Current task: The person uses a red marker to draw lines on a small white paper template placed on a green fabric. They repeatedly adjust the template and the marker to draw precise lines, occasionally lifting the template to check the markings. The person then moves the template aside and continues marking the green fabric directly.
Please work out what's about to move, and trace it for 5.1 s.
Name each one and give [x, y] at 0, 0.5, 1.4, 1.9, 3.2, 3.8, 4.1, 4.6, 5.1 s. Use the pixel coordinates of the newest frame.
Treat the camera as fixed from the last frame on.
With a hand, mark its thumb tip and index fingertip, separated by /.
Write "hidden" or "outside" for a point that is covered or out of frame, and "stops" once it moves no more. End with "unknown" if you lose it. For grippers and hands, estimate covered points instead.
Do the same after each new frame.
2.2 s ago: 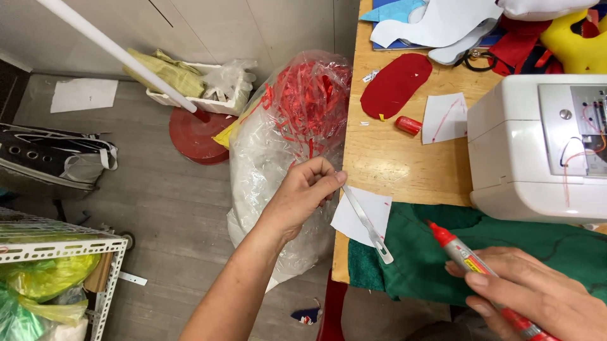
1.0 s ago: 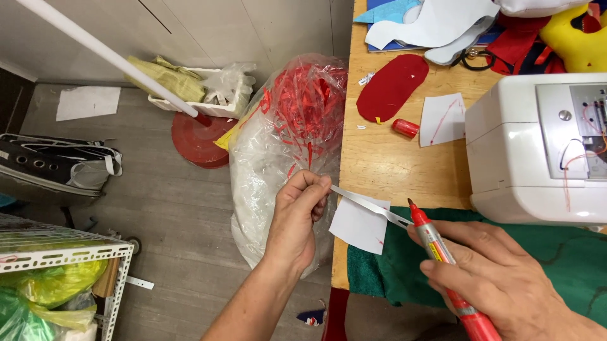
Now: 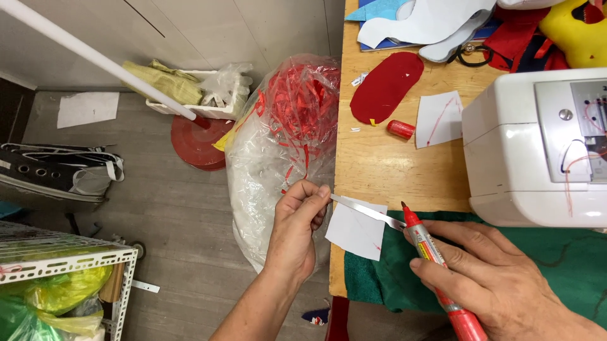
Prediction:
red marker: [438, 271] [438, 271] [441, 273] [444, 275] [450, 271] [420, 217] [414, 217] [404, 210] [402, 208]
thin flat metal tool with a slot: [370, 211] [372, 213] [375, 215] [376, 218] [370, 214] [348, 207] [344, 207] stops
left hand: [327, 191]/[318, 205] [329, 190]/[319, 207] [329, 190]/[321, 208] [331, 191]/[322, 207] [416, 287]/[383, 222] [413, 289]/[379, 225] stops
right hand: [438, 336]/[415, 264] [437, 340]/[414, 265] [440, 323]/[418, 266] [443, 303]/[422, 268] [437, 290]/[421, 262] [395, 228]/[385, 206] [390, 228]/[378, 206] [381, 220]/[371, 201] [381, 218]/[371, 199]

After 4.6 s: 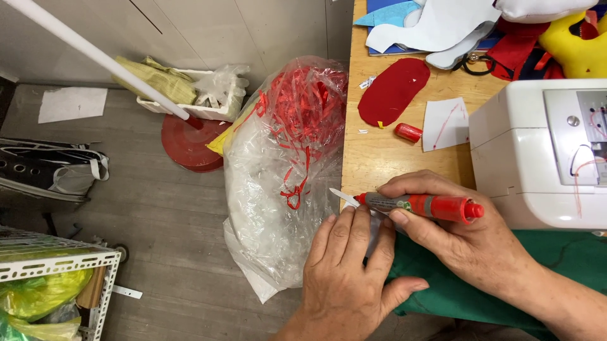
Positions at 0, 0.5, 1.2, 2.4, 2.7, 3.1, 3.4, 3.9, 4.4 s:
red marker: [418, 205] [417, 203] [426, 212] [447, 214] [454, 224] [523, 304] [563, 319] [599, 326] outside
thin flat metal tool with a slot: [356, 203] [355, 203] [359, 204] [374, 213] [376, 215] [393, 219] [390, 218] [332, 157] outside
left hand: [428, 283]/[387, 221] [428, 283]/[388, 221] [428, 285]/[389, 222] [431, 284]/[389, 226] [430, 284]/[390, 225] [343, 193]/[330, 198] [345, 178]/[334, 197] [274, 133]/[270, 153] outside
right hand: [395, 214]/[384, 197] [396, 213]/[385, 194] [402, 221]/[390, 202] [420, 222]/[414, 211] [424, 229]/[420, 220] [505, 333]/[495, 308] outside/[536, 326] outside/[563, 320] unknown

